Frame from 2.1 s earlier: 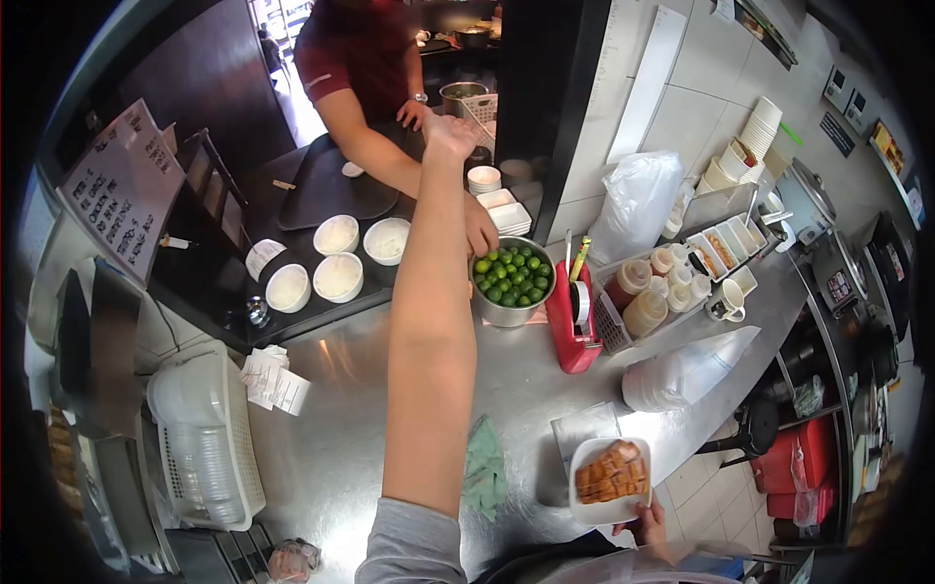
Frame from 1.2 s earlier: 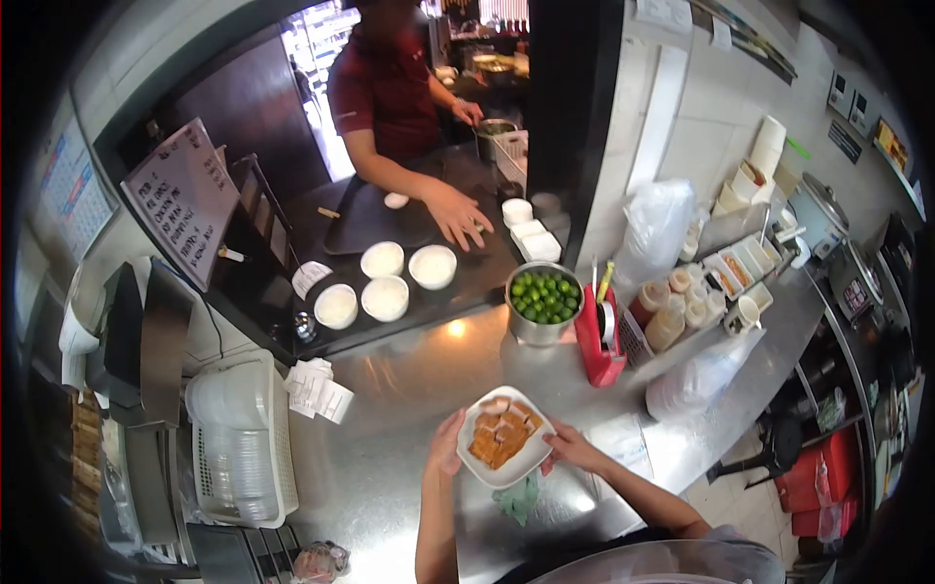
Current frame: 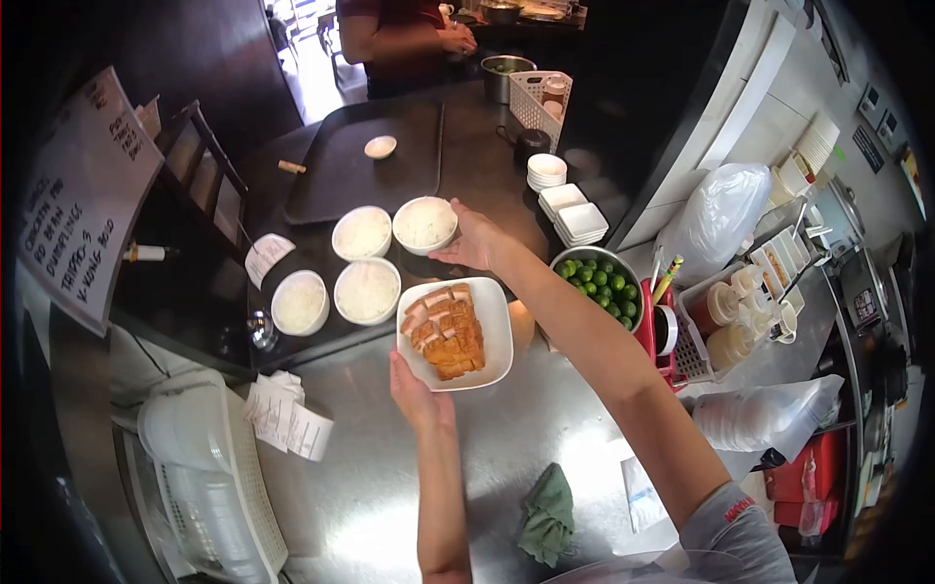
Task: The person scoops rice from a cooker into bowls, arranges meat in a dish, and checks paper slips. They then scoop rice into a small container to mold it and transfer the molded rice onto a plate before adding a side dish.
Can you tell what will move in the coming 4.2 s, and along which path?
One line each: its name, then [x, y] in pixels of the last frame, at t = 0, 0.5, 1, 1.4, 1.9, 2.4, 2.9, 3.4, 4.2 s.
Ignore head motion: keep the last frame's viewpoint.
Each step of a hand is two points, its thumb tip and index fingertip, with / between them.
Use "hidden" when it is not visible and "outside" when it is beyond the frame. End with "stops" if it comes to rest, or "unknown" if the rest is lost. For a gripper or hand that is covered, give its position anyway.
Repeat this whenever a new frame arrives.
white square dish of sliced meat: [453, 334] [466, 286] [449, 276] stops
small white square sauce dish: hidden hidden [571, 198] [521, 223] [519, 231] [543, 210] [543, 216] [529, 233] [519, 234]
squeeze bottle of brown sauce: [729, 346] [729, 346] [729, 346] [729, 346] [734, 341] [781, 240] [625, 202] [608, 199] [690, 236]
left hand: [392, 354]/[405, 334] [415, 312]/[418, 295] [412, 310]/[400, 312] [513, 233]/[508, 195] [519, 248]/[509, 212] [553, 238]/[528, 176] [551, 246]/[521, 161] [539, 256]/[508, 178] unknown
right hand: [453, 196]/[438, 217] [498, 191]/[512, 183] [554, 216]/[553, 215] [528, 238]/[526, 229] [718, 358]/[763, 341] [755, 259]/[806, 233] [595, 205]/[591, 188] [568, 215]/[571, 203] [671, 274]/[716, 219]

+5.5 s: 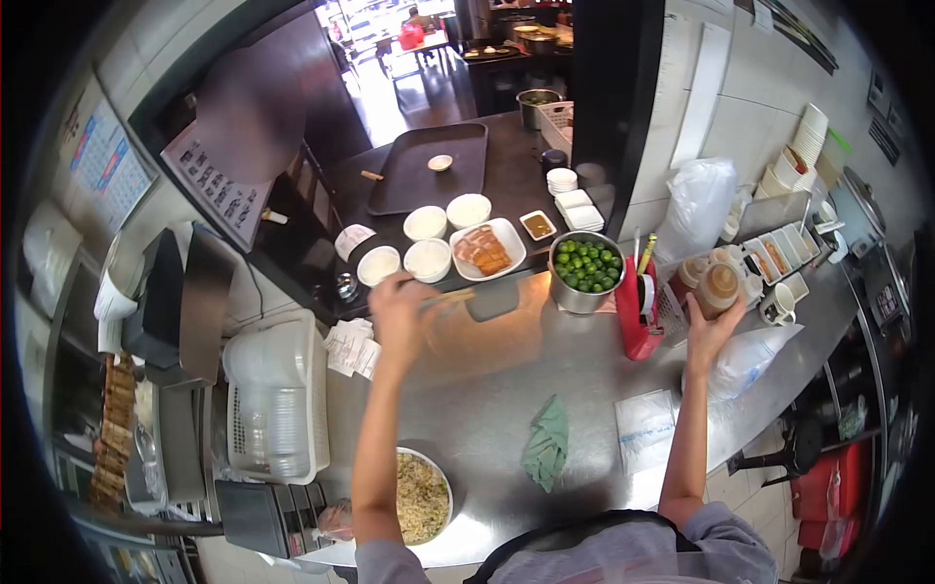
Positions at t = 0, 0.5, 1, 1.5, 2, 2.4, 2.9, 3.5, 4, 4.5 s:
squeeze bottle of brown sauce: [717, 288] [722, 286] [735, 278] [716, 281] [707, 301] stops
printed paper order slips: [114, 299] [114, 299] [114, 299] [114, 299] [108, 319] [69, 305] [243, 88] [676, 142] [736, 182] [652, 213]
left hand: [436, 306]/[429, 296] [513, 261]/[481, 239] [458, 250]/[484, 234] [430, 252]/[400, 274] [139, 279]/[111, 290] [61, 294]/[59, 292] [237, 260]/[184, 136] [749, 214]/[744, 142] [737, 200]/[739, 185] [683, 216]/[673, 191]
right hand: [693, 296]/[738, 284] [697, 291]/[743, 280] [710, 287]/[754, 280] [697, 288]/[734, 282] [687, 288]/[731, 295] [507, 255]/[478, 189] [150, 149]/[230, 211] [719, 116]/[700, 126] [783, 161]/[762, 142] [773, 48]/[771, 40]

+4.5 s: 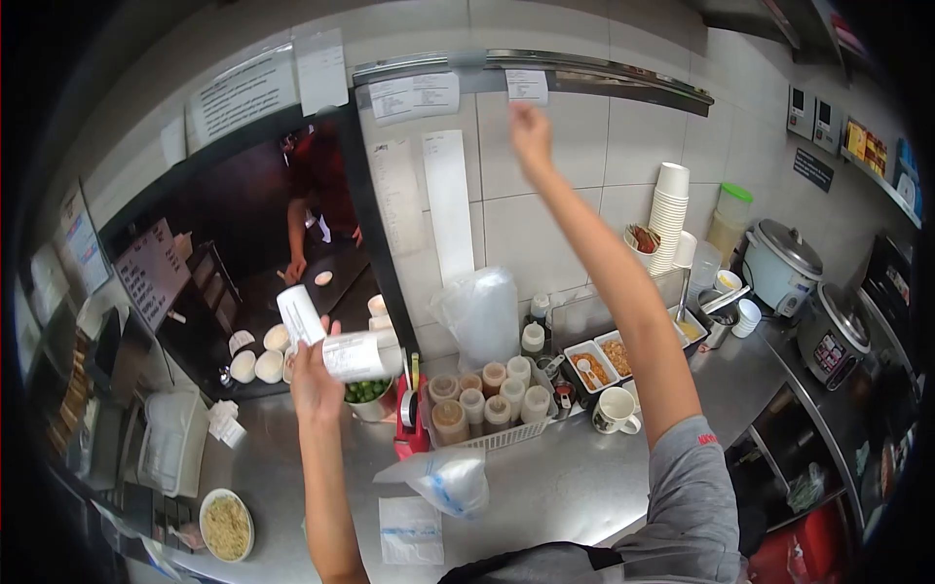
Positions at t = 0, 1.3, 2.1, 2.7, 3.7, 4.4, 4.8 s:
printed paper order slips: [329, 339] [282, 313] [292, 342] [284, 381] [287, 486] hidden hidden
short printed order slip: hidden [275, 318] [508, 91] [506, 104] [433, 119] hidden hidden
small white order ticket: [526, 86] [469, 90] [469, 90] [469, 90] hidden hidden hidden
left hand: [299, 342]/[315, 321] [255, 331]/[263, 305] [276, 363]/[281, 351] [270, 401]/[274, 391] [266, 505]/[270, 492] unknown
right hand: [508, 122]/[506, 112] [339, 318]/[352, 303] [524, 93]/[515, 82] [529, 112]/[515, 89] [221, 460]/[240, 463] unknown

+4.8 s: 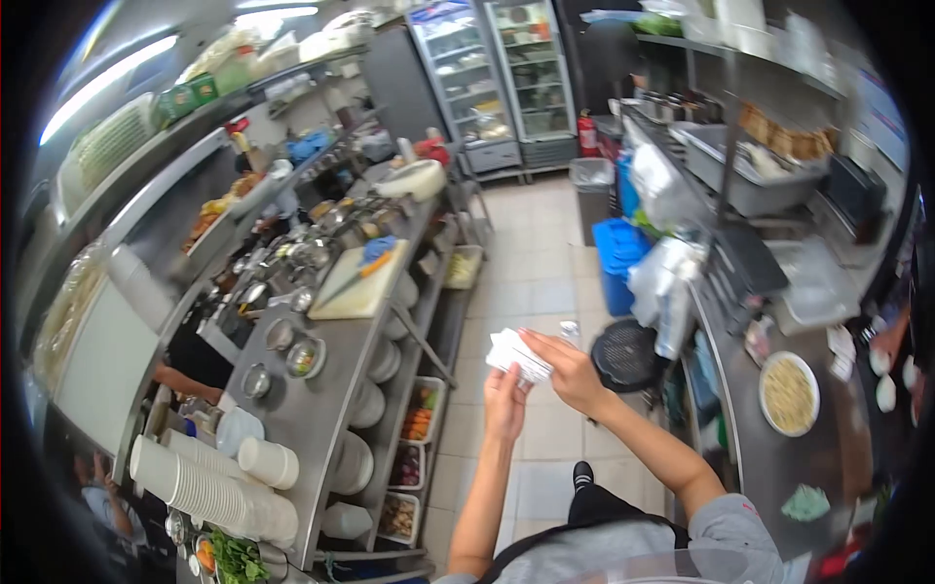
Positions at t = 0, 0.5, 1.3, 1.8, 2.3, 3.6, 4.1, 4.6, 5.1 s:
printed paper order slips: [519, 355] [434, 245] [297, 133] [264, 120] [263, 109] [282, 126] [305, 187] [333, 310] [402, 491]
left hand: [509, 363]/[515, 347] [433, 249]/[420, 249] [297, 134]/[298, 138] [266, 120]/[265, 129] [265, 109]/[262, 116] [281, 118]/[274, 122] [318, 190]/[289, 187] [345, 296]/[321, 314] [404, 477]/[397, 509]
right hand: [551, 361]/[525, 334] [441, 247]/[423, 231] [313, 107]/[306, 101] [313, 79]/[313, 83] [295, 84]/[290, 89] [296, 100]/[284, 109] [301, 179]/[274, 180] [338, 311]/[306, 320] [399, 483]/[395, 507]

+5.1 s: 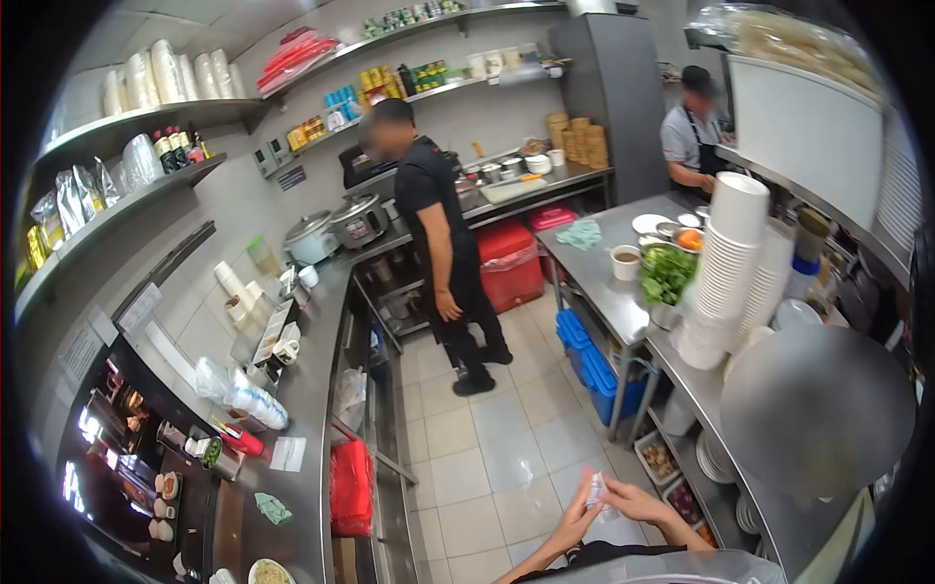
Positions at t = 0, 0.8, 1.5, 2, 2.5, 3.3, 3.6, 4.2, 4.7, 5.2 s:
printed paper order slips: [596, 489] [351, 319] [346, 339] [407, 296] [453, 265] [484, 140] [492, 99] [500, 80] hidden hidden
left hand: [600, 503]/[587, 471] [366, 330]/[345, 312] [354, 349]/[337, 330] [370, 315]/[375, 304] [435, 262]/[443, 257] unknown
right hand: [599, 494]/[599, 471] [481, 400]/[484, 376] [358, 343]/[353, 342] [440, 363]/[443, 355] [461, 283]/[460, 278] [487, 145]/[484, 141] [497, 106]/[494, 102] [502, 80]/[503, 78] [449, 100]/[451, 92] [394, 142]/[393, 135]

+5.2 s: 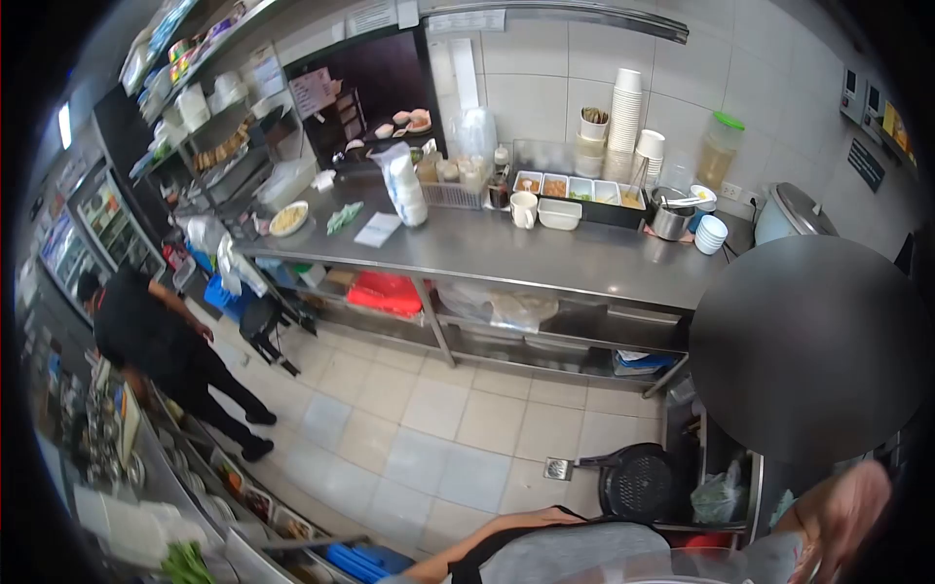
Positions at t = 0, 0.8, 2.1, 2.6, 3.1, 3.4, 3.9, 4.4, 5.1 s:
large white bowl of fried rice: [289, 219] [289, 219] [300, 218] [310, 210] stops
wooden clothespin: hidden hidden hidden hidden hidden hidden hidden [233, 143] [313, 190]

